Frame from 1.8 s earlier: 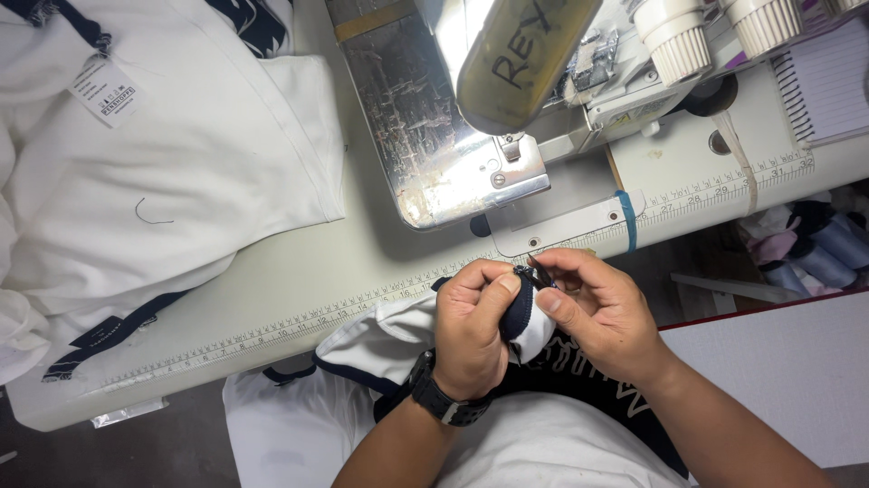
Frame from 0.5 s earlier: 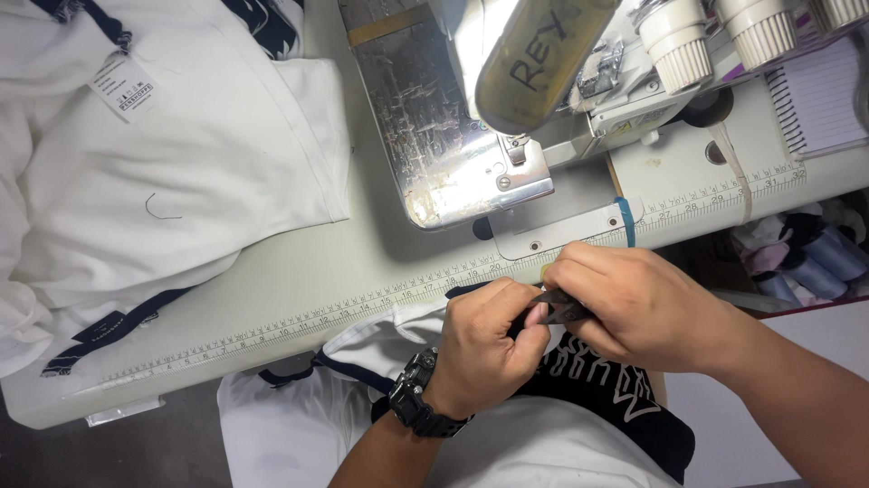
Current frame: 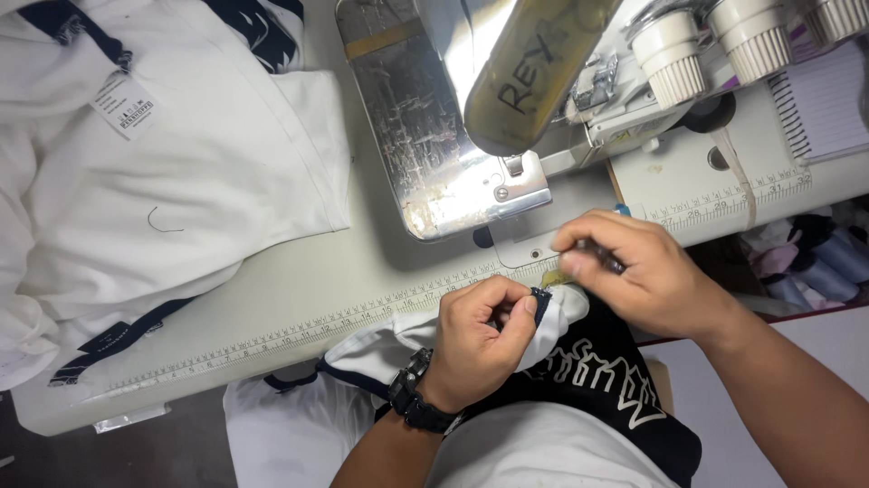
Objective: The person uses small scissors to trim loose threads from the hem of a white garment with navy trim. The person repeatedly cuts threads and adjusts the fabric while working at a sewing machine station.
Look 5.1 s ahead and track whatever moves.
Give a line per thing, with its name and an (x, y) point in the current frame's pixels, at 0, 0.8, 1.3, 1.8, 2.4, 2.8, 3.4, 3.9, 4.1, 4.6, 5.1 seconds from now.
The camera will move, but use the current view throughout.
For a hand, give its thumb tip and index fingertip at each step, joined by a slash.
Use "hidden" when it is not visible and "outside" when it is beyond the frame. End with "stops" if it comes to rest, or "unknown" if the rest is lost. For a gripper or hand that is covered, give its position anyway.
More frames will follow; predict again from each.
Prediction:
white shirt with navy trim: (405, 342) (407, 342) (407, 344) (403, 343) (404, 340) (408, 342) (404, 343) (403, 345) (402, 343) (401, 345) (399, 359)
small black thread snips: (602, 256) (625, 247) (603, 276) (599, 292) (618, 243) (598, 294) (605, 286) (621, 234) (614, 257) (630, 254) (609, 284)
left hand: (529, 299)/(528, 316) (531, 300)/(528, 318) (535, 296)/(532, 312) (532, 303)/(533, 321) (524, 301)/(526, 311) (540, 306)/(544, 304) (533, 305)/(534, 309) (529, 304)/(535, 304) (523, 300)/(528, 297) (523, 303)/(528, 301) (524, 321)/(530, 314)
right hand: (566, 263)/(559, 254) (588, 246)/(603, 271) (565, 295)/(563, 302) (559, 311)/(558, 330) (574, 227)/(563, 203) (555, 295)/(566, 302) (560, 288)/(552, 276) (597, 216)/(596, 224) (571, 258)/(574, 257) (590, 235)/(643, 273) (569, 276)/(568, 285)

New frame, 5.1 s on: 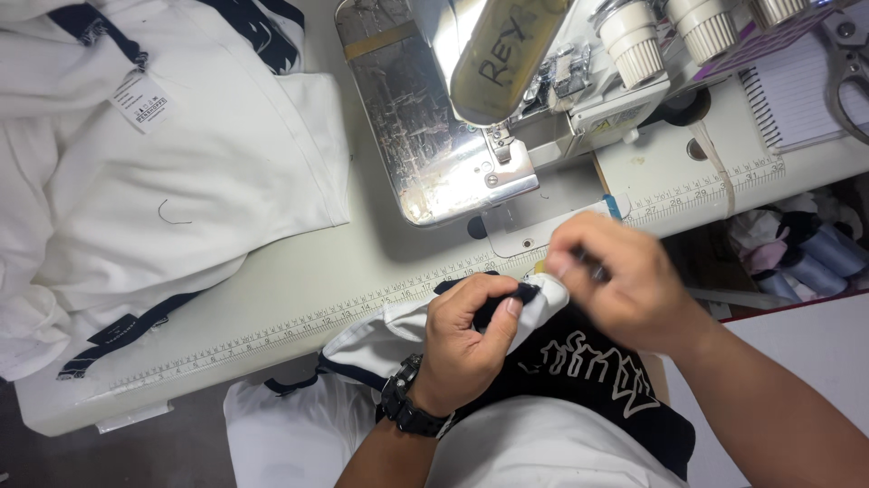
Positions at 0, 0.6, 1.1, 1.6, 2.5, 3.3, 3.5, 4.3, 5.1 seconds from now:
white shirt with navy trim: (396, 339) (405, 344) (400, 352) (398, 346) (401, 347) (397, 349) (379, 350) (368, 360) (414, 383)
small black thread snips: (592, 263) (601, 293) (594, 292) (591, 280) (598, 276) (620, 204) (648, 188) (821, 103) (819, 77)
left hand: (514, 301)/(520, 295) (534, 323)/(536, 303) (527, 311)/(531, 306) (515, 295)/(516, 299) (531, 299)/(519, 288) (533, 299)/(515, 283) (503, 314)/(481, 289) (506, 350)/(487, 316) (578, 349)/(564, 323)
right hand: (555, 257)/(555, 266) (555, 301)/(550, 296) (556, 300)/(546, 304) (560, 287)/(548, 294) (558, 280)/(544, 280) (575, 187)/(581, 196) (611, 186)/(616, 173) (806, 121)/(841, 82) (598, 352)/(599, 330)

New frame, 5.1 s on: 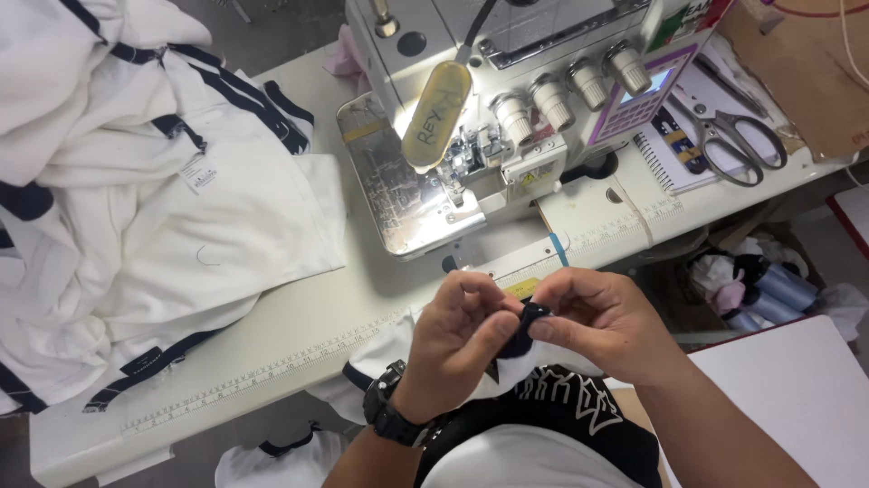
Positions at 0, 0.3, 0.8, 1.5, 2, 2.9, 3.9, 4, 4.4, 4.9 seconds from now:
white shirt with navy trim: (391, 359) (385, 355) (451, 279) (409, 313) (422, 308) (438, 276) (419, 290) (417, 291) (411, 296) (352, 299)
left hand: (510, 319)/(499, 302) (507, 339)/(487, 331) (457, 331)/(432, 300) (451, 234)/(448, 239) (448, 233)/(447, 236) (436, 223)/(425, 220) (425, 203)/(405, 211) (423, 207)/(408, 211) (420, 207)/(409, 208) (441, 210)/(429, 200)
right hand: (532, 330)/(532, 314) (523, 320)/(533, 306) (489, 312)/(493, 294) (473, 266)/(480, 254) (481, 265)/(491, 241) (480, 239)/(476, 216) (476, 230)/(477, 214) (475, 233)/(470, 204) (473, 236)/(468, 204) (467, 241)/(465, 204)

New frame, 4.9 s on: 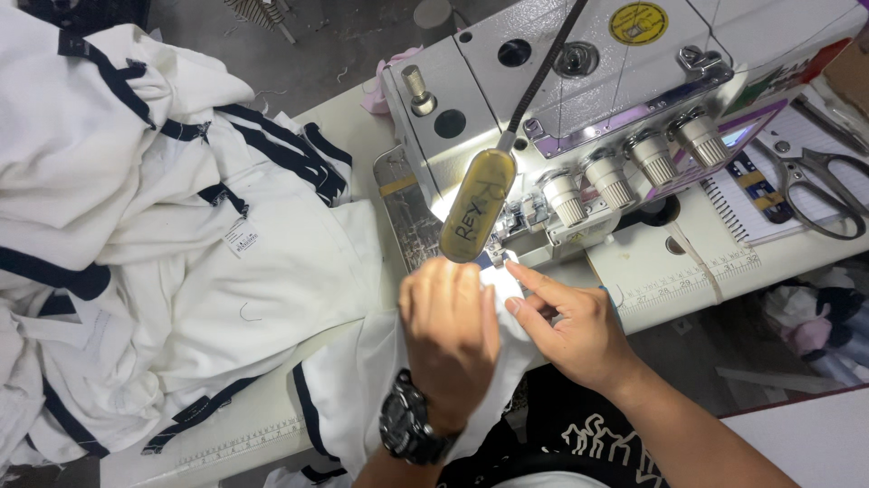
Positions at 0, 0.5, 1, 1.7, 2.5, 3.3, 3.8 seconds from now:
white shirt with navy trim: (394, 373) (397, 373) (393, 363) (390, 359) (386, 356) (382, 353) (379, 344)
left hand: (486, 284)/(474, 271) (509, 319)/(499, 287) (491, 320)/(497, 283) (486, 319)/(494, 283) (480, 313)/(492, 279) (473, 299)/(487, 269) (469, 290)/(482, 262)
right hand: (513, 305)/(511, 265) (525, 301)/(505, 274) (520, 291)/(512, 266) (519, 293)/(511, 265) (519, 295)/(505, 264) (575, 288)/(575, 265) (577, 284)/(576, 275)

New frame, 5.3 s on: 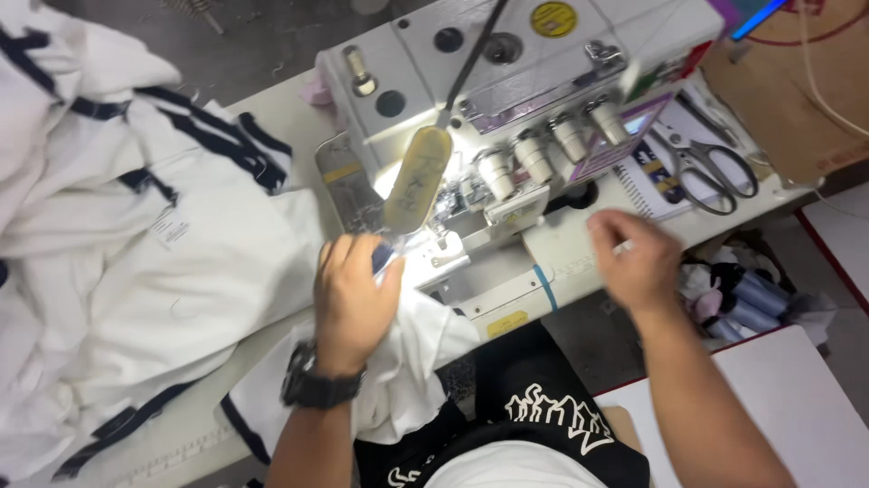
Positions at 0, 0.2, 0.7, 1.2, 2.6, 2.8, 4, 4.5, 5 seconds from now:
white shirt with navy trim: (387, 359) (401, 364) (342, 367) (377, 367) (382, 366) (382, 359) (386, 333) (387, 340) (400, 334)
small black thread snips: (657, 174) (657, 174) (676, 136) (658, 210) (557, 291) (528, 293) (504, 310) (507, 311) (547, 320)
left hand: (401, 262)/(385, 244) (421, 287)/(406, 298) (430, 282)/(422, 299) (499, 252)/(495, 266) (479, 325)/(479, 318) (471, 333)/(461, 321) (478, 342)/(490, 315) (482, 344)/(487, 315) (499, 320)/(465, 257)
right hand: (595, 218)/(595, 215) (653, 162)/(664, 145) (688, 175)/(693, 178) (678, 194)/(677, 192) (527, 315)/(528, 296) (508, 312)/(498, 293) (502, 339)/(490, 324) (502, 335)/(499, 335) (499, 341)/(531, 337)

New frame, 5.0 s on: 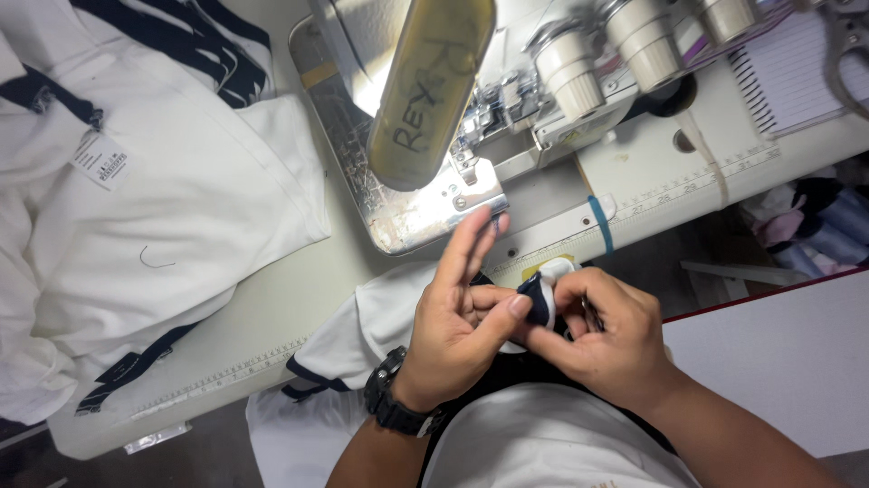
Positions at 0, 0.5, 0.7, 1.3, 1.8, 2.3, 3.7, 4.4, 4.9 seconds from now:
white shirt with navy trim: (396, 314) (399, 323) (403, 327) (403, 337) (399, 342) stops
small black thread snips: (593, 317) (599, 293) (589, 315) (585, 296) (581, 310) (562, 308) stops
left hand: (524, 303)/(480, 213) (556, 316)/(535, 241) (546, 313)/(538, 279) (520, 303)/(528, 298) (502, 302)/(514, 300) (517, 307)/(516, 312) (515, 312)/(516, 306) (513, 309)/(512, 306) (522, 316)/(518, 306)
right hand: (522, 316)/(564, 316) (555, 301)/(553, 283) (533, 313)/(542, 296) (544, 272)/(540, 292) (536, 314)/(535, 310) (562, 326)/(553, 279) (561, 331)/(561, 285) (549, 324)/(554, 289) (555, 331)/(554, 287)

